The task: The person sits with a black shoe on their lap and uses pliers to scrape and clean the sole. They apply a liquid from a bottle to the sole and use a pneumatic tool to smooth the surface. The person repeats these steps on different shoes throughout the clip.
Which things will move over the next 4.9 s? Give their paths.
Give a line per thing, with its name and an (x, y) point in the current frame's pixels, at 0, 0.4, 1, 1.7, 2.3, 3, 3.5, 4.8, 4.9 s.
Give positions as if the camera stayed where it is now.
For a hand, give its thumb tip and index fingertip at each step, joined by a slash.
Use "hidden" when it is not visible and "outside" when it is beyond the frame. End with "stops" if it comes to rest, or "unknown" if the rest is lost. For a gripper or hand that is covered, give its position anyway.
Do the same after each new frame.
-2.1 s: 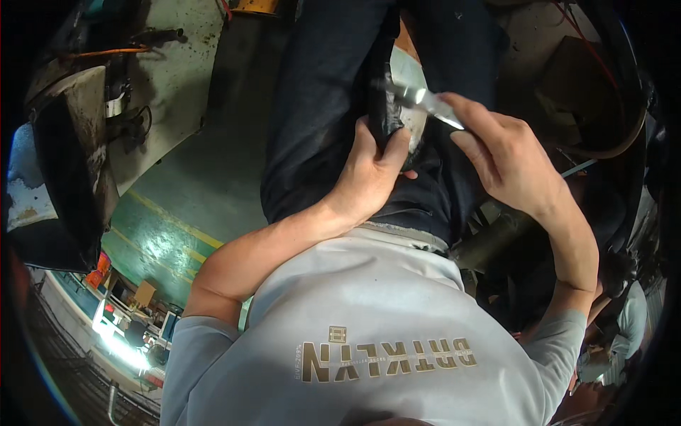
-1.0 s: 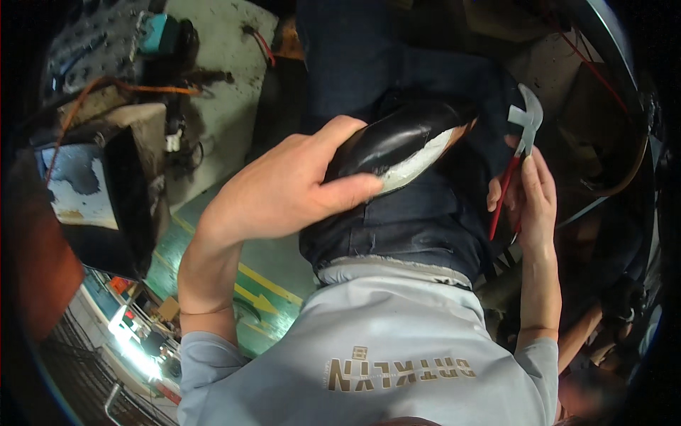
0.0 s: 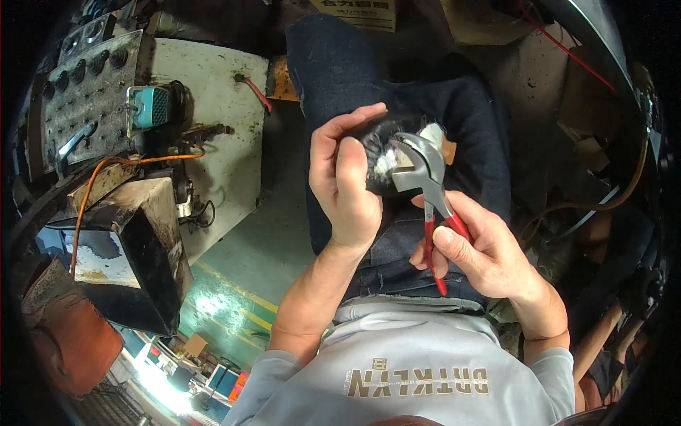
red-handled lasting pliers: (434, 202) (427, 210) (468, 219) (457, 226) (541, 177) (534, 214) (534, 190) (580, 121) (599, 44)
black leather shoe with white and tan sole: (402, 152) (396, 155) (395, 167) (400, 187) (413, 172) (420, 196) (422, 195) (404, 200) (408, 200)
left hand: (343, 137)/(359, 116) (339, 157)/(356, 125) (402, 186)/(373, 144) (422, 213)/(375, 144) (439, 217)/(399, 143) (448, 135)/(448, 151) (454, 133)/(454, 138) (440, 135)/(437, 123) (439, 147)/(440, 127)
right hand: (438, 231)/(418, 213) (433, 241)/(414, 217) (461, 248)/(450, 215) (462, 247)/(455, 205) (561, 175)/(521, 153) (528, 216)/(518, 201) (533, 203)/(524, 184) (556, 153)/(569, 125) (578, 88)/(592, 62)

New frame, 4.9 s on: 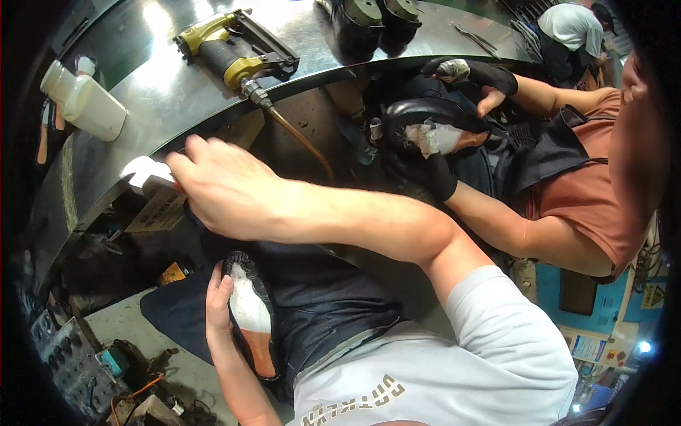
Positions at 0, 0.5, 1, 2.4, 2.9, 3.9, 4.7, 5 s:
red-handled lasting pliers: (165, 176) (161, 108) (166, 112) stops
black leather shoe with white and tan sole: (252, 312) (256, 309) (197, 307) (217, 224) outside outside outside outside
left hand: (228, 276)/(233, 257) (239, 279)/(236, 254) (160, 292)/(175, 248) (201, 261)/(212, 210) (240, 263)/(245, 246) (111, 241)/(114, 225) (90, 94)/(72, 115) (83, 85)/(72, 105)
right hand: (199, 192)/(186, 172) (169, 126)/(163, 111) (279, 263)/(264, 238) (307, 310)/(292, 221) outside (357, 4)/outside (332, 22)/(318, 21) (323, 29)/(318, 26)

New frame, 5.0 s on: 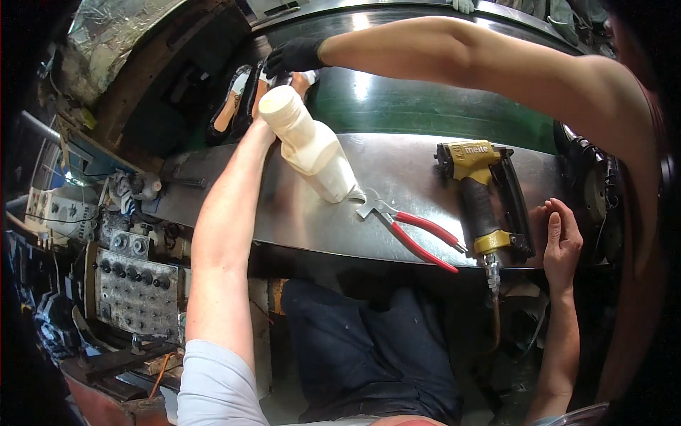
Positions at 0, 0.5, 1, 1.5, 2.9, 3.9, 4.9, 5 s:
red-handled lasting pliers: (402, 224) (402, 224) (402, 224) (402, 224) (402, 224) (421, 337) (417, 391) (420, 387)
black leather shoe with white and tan sole: (253, 96) (253, 96) (260, 92) (205, 108) (320, 377) (328, 384) (360, 376) (364, 374)
black leather shoe with white and tan sole: (298, 79) (373, 100) hidden hidden hidden hidden hidden hidden
left hand: (297, 93)/(274, 98) (347, 96)/(350, 88) (264, 108)/(240, 105) (190, 126)/(218, 118) (297, 363)/(301, 346) (310, 386)/(298, 372) (363, 406)/(354, 387) (369, 403)/(357, 385)
right hand: (556, 213)/(552, 201) (550, 215)/(548, 202) (557, 219)/(553, 210) (563, 215)/(558, 207) (346, 383)/(341, 346) (410, 343)/(389, 327) (407, 405)/(408, 396) (396, 401)/(409, 396)

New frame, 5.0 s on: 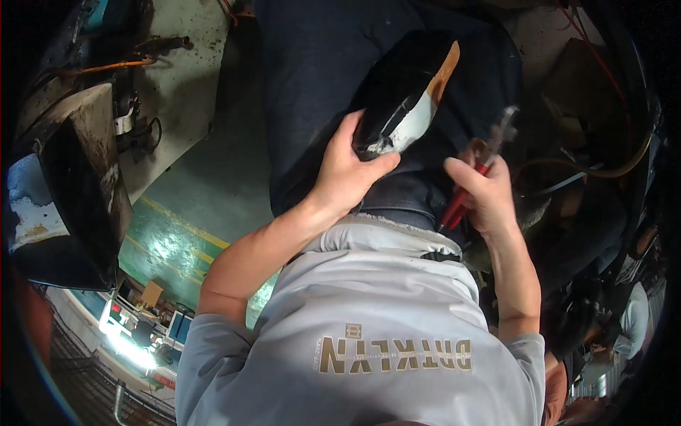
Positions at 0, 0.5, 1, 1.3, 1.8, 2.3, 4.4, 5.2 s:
red-handled lasting pliers: (484, 162) (504, 163) (455, 171) (443, 161) (436, 174) (431, 173) (444, 164) (465, 156)
black leather shoe with white and tan sole: (406, 98) (405, 101) (410, 109) (409, 111) (410, 113) (411, 110) (412, 114) (408, 116)
left hand: (397, 155)/(380, 115) (394, 162)/(380, 127) (413, 174)/(394, 136) (413, 175)/(393, 137) (419, 178)/(396, 137) (413, 178)/(392, 138) (404, 128)/(420, 138) (386, 143)/(421, 147)
right hand: (451, 168)/(467, 168) (502, 170)/(485, 139) (467, 173)/(451, 142) (466, 161)/(437, 133) (465, 176)/(434, 146) (460, 186)/(434, 150) (458, 169)/(439, 150) (469, 182)/(455, 159)

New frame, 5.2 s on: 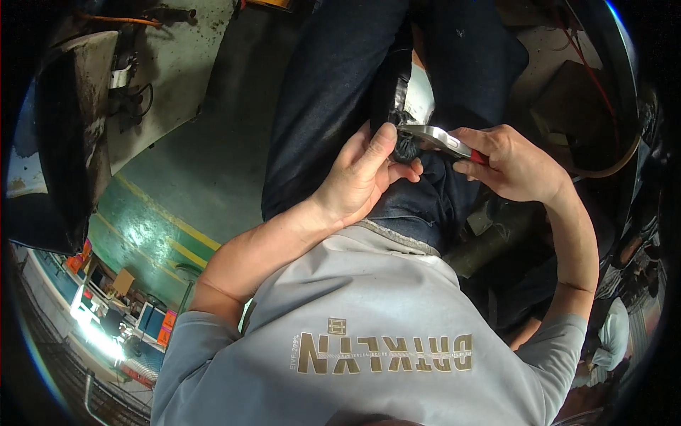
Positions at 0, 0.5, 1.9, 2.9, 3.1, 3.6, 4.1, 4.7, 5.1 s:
red-handled lasting pliers: (458, 147) (454, 149) (458, 158) (461, 164) (463, 162) (535, 136) (438, 117) (451, 109) (477, 108)
left hand: (384, 121)/(417, 131) (380, 118)/(418, 130) (404, 134)/(396, 118) (407, 127)/(406, 124) (403, 128)/(406, 127) (392, 125)/(391, 119) (400, 127)/(400, 127) (398, 129)/(395, 126) (383, 123)/(370, 106)
right hand: (461, 170)/(449, 147) (475, 153)/(455, 127) (453, 172)/(448, 155) (450, 176)/(444, 184) (454, 174)/(441, 180) (524, 146)/(502, 123) (452, 139)/(438, 106) (453, 137)/(443, 105) (488, 109)/(464, 87)

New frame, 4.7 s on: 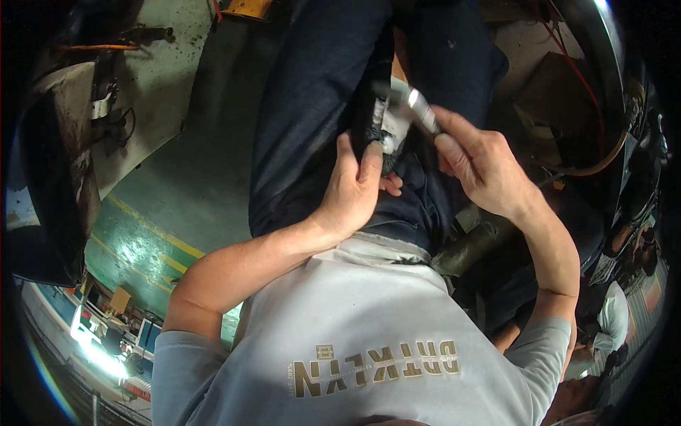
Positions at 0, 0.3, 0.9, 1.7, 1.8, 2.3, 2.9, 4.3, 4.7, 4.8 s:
red-handled lasting pliers: (431, 121) (457, 119) (417, 148) (401, 134) (423, 133) (438, 141) (440, 119) hidden hidden hidden
black leather shoe with white and tan sole: (385, 109) (382, 98) (366, 93) (381, 85) (374, 83) (360, 48) (364, 37) (383, 64) (374, 74) (370, 76)
left hand: (379, 142)/(376, 138) (363, 139)/(350, 120) (368, 141)/(355, 80) (372, 115)/(363, 47) (367, 116)/(358, 50) (325, 14)/(308, 1) (345, 22)/outside (360, 88)/(338, 23) (363, 101)/(330, 36) (365, 107)/(337, 42)
right hand: (434, 150)/(423, 117) (468, 121)/(445, 97) (427, 159)/(412, 119) (404, 153)/(400, 114) (423, 154)/(423, 112) (426, 157)/(414, 122) (429, 131)/(416, 101) unknown

